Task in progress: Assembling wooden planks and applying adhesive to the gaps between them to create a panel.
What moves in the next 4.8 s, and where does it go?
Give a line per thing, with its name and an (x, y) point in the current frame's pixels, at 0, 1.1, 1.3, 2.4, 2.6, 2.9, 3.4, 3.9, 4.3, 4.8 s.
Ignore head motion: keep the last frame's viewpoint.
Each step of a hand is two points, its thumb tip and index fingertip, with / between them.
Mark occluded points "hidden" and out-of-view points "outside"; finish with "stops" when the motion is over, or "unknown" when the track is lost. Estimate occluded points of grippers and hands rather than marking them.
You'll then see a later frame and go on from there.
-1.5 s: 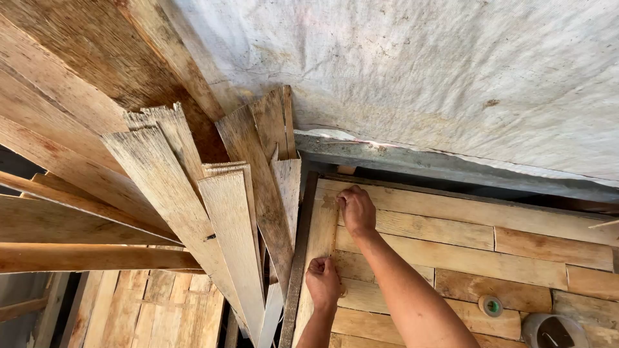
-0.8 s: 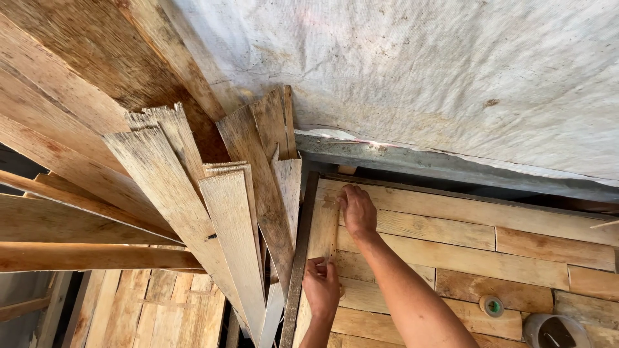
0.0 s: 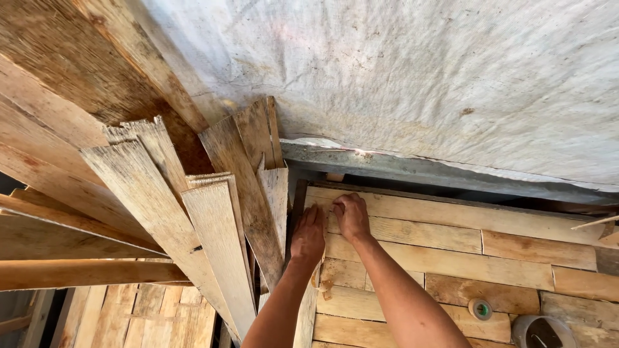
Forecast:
right hand: (336, 209)/(336, 204) (327, 205)/(335, 209) (326, 206)/(335, 208) (329, 217)/(335, 209) (326, 217)/(336, 210) (330, 219)/(335, 209) (325, 221)/(335, 210) (324, 226)/(334, 209) (325, 227)/(334, 208) (333, 211)/(335, 209)

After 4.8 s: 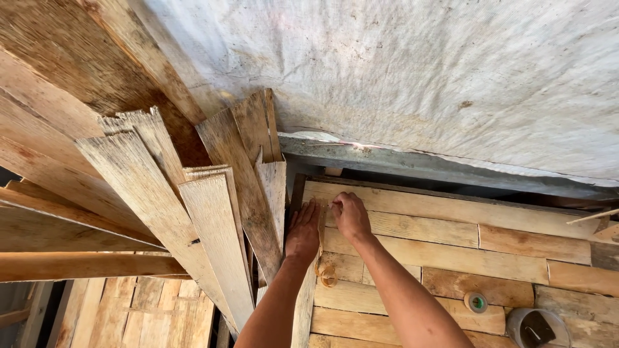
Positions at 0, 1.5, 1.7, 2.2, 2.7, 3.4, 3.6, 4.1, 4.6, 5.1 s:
left hand: (311, 226)/(316, 203) (311, 224)/(316, 202) (314, 221)/(316, 202) (313, 225)/(317, 203) (316, 223)/(316, 203) (314, 223)/(317, 202) (314, 224)/(316, 201) (315, 227)/(316, 200) (315, 228)/(318, 199) (319, 238)/(311, 235)
right hand: (333, 206)/(334, 204) (322, 204)/(337, 203) (332, 209)/(336, 207) (328, 216)/(333, 216) (324, 222)/(330, 226) (320, 224)/(332, 226) (319, 225)/(330, 226) (329, 221)/(329, 225) (328, 224)/(331, 224) (337, 211)/(329, 225)

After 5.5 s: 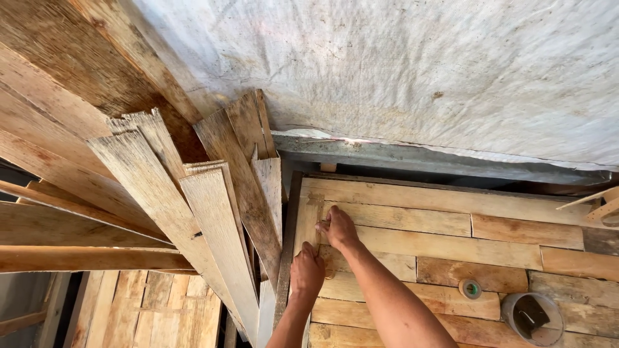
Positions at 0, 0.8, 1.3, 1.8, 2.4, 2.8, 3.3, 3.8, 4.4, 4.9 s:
left hand: (315, 257)/(314, 256) (317, 248)/(310, 249) (316, 247)/(312, 244) (316, 247)/(312, 240) (318, 248)/(312, 242) (315, 249)/(311, 242) stops

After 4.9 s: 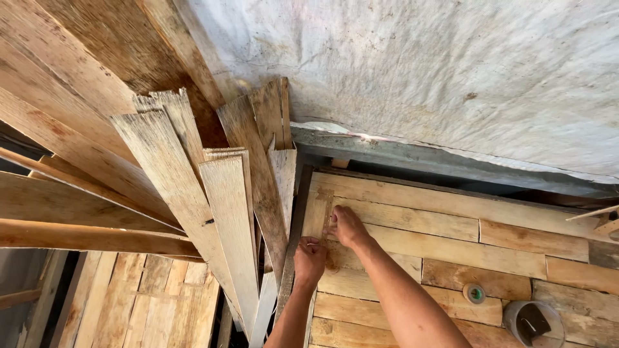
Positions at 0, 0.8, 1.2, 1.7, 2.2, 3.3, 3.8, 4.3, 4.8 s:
left hand: (324, 247)/(318, 243) (324, 245)/(318, 241) (326, 245)/(319, 242) (327, 245)/(317, 241) (328, 243)/(318, 242) (324, 255)/(316, 245) (322, 255)/(313, 238) (323, 257)/(321, 234) (323, 256)/(322, 231)
right hand: (331, 225)/(335, 223) (322, 238)/(336, 220) (325, 239)/(336, 221) (326, 230)/(336, 223) (323, 241)/(336, 223) (323, 237)/(336, 207) (331, 205)/(330, 215) (329, 216)/(332, 217) (328, 211)/(340, 205)

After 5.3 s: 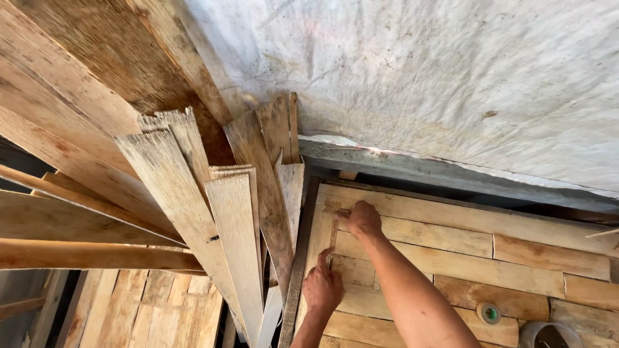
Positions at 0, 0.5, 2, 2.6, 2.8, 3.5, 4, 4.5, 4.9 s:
small coil of brown paper tape: hidden hidden (347, 268) (347, 268) (348, 275) outside outside outside outside
left hand: (330, 273)/(326, 248) (329, 269)/(325, 246) (327, 247)/(334, 220) (323, 259)/(323, 238) (336, 281)/(333, 265) outside outside outside outside
right hand: (333, 216)/(352, 226) (332, 210)/(351, 224) (336, 205)/(353, 222) (348, 247)/(349, 246) (355, 274)/(353, 263) outside outside outside outside

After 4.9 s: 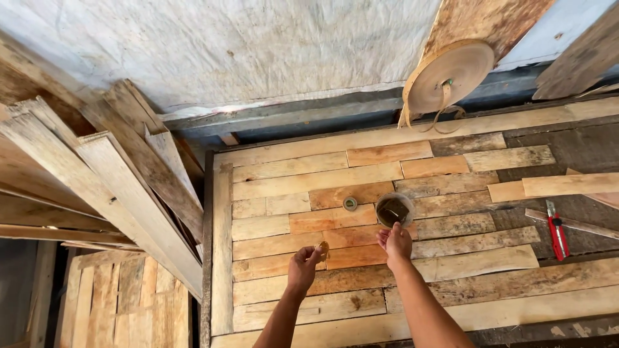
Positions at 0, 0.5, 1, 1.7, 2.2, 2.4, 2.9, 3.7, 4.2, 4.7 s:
small coil of brown paper tape: (323, 249) (326, 247) (325, 249) (315, 247) (317, 244) (317, 245) (308, 247) (306, 249) (295, 247) (288, 245)
clear plastic tub with dark sponge: (395, 211) (371, 219) (347, 228) stops
left hand: (319, 248)/(320, 251) (322, 245)/(325, 249) (321, 247)/(323, 251) (316, 246)/(313, 249) (315, 244)/(315, 250) (316, 244)/(313, 251) (306, 249)/(303, 249) (301, 247)/(300, 251) (291, 250)/(289, 252) (285, 248)/(285, 249)
right hand: (397, 222)/(390, 229) (380, 233)/(369, 237) (357, 238)/(349, 243) (357, 242)/(349, 261) (347, 245)/(339, 260) (339, 256)/(333, 265) (314, 259)/(314, 240) (311, 260)/(312, 238) (307, 252)/(296, 233) (298, 254)/(291, 238)

